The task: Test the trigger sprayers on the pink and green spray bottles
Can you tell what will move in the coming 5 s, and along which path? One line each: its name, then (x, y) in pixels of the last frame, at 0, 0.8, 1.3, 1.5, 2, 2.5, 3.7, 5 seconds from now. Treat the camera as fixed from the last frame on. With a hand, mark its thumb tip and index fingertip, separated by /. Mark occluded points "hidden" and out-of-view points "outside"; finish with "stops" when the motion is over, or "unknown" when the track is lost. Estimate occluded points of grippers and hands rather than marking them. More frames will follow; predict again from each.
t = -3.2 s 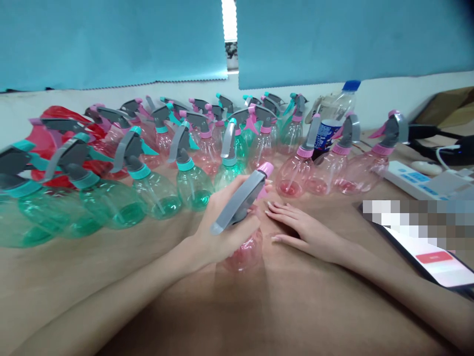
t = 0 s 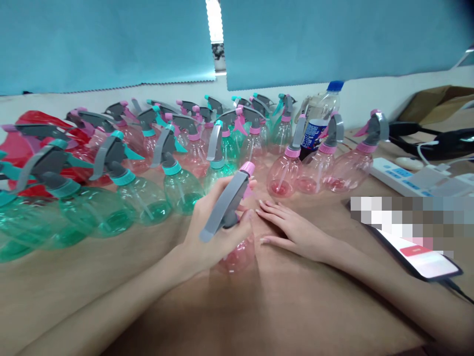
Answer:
left hand: (247, 213)/(250, 181) (245, 220)/(248, 186) (243, 221)/(249, 186) (242, 223)/(249, 189) (241, 223)/(244, 203) (244, 220)/(254, 187) (244, 221)/(254, 193) unknown

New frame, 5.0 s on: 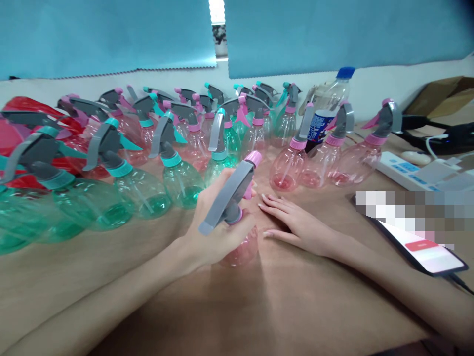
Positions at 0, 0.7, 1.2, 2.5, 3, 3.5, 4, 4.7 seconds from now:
pink spray bottle with grey sprayer: hidden hidden (237, 220) (235, 222) (234, 223) (238, 220) (236, 225) (260, 181)

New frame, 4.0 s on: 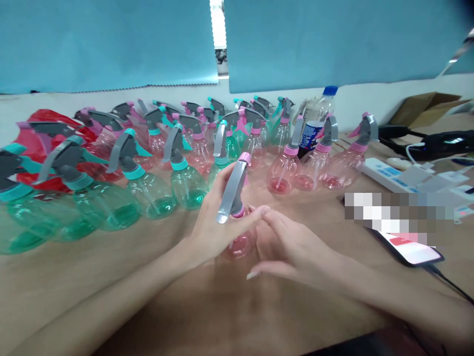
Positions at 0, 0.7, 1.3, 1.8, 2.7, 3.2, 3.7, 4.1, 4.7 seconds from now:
pink spray bottle with grey sprayer: (238, 217) (258, 182) (256, 166) (254, 162) stops
pink spray bottle with grey sprayer: (287, 160) (287, 160) (287, 160) (287, 160) (289, 157) (298, 176) (262, 217) (226, 228) (228, 224)
left hand: (262, 209)/(246, 162) (224, 238)/(223, 209) (233, 235)/(237, 213) (246, 229)/(252, 213) (286, 221)/(294, 217) (279, 219)/(279, 213) (274, 214)/(260, 178) (236, 216)/(240, 185) (244, 213)/(255, 202)
right hand: (250, 275)/(246, 216) (254, 200)/(264, 181) (251, 179)/(261, 164) (256, 182)/(265, 153) (277, 167)/(288, 152) (283, 190)/(299, 176) (243, 249)/(259, 214) (223, 280)/(228, 227) (260, 241)/(256, 211)

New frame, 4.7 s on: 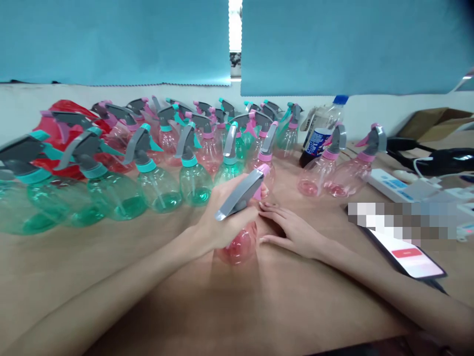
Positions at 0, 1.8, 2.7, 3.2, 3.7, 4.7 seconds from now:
left hand: (251, 212)/(262, 202) (251, 212)/(261, 186) (253, 212)/(267, 186) unknown

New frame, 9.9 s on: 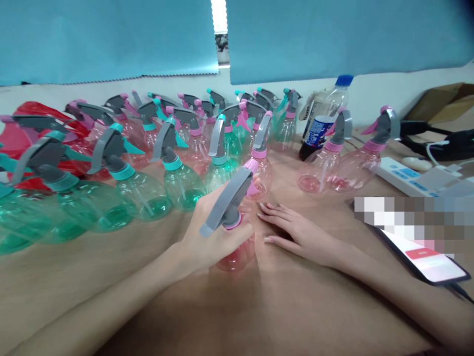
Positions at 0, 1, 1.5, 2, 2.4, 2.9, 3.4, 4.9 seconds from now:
pink spray bottle with grey sprayer: (233, 228) (233, 228) (233, 227) (232, 225) (245, 220) (296, 207) (305, 177) (293, 157)

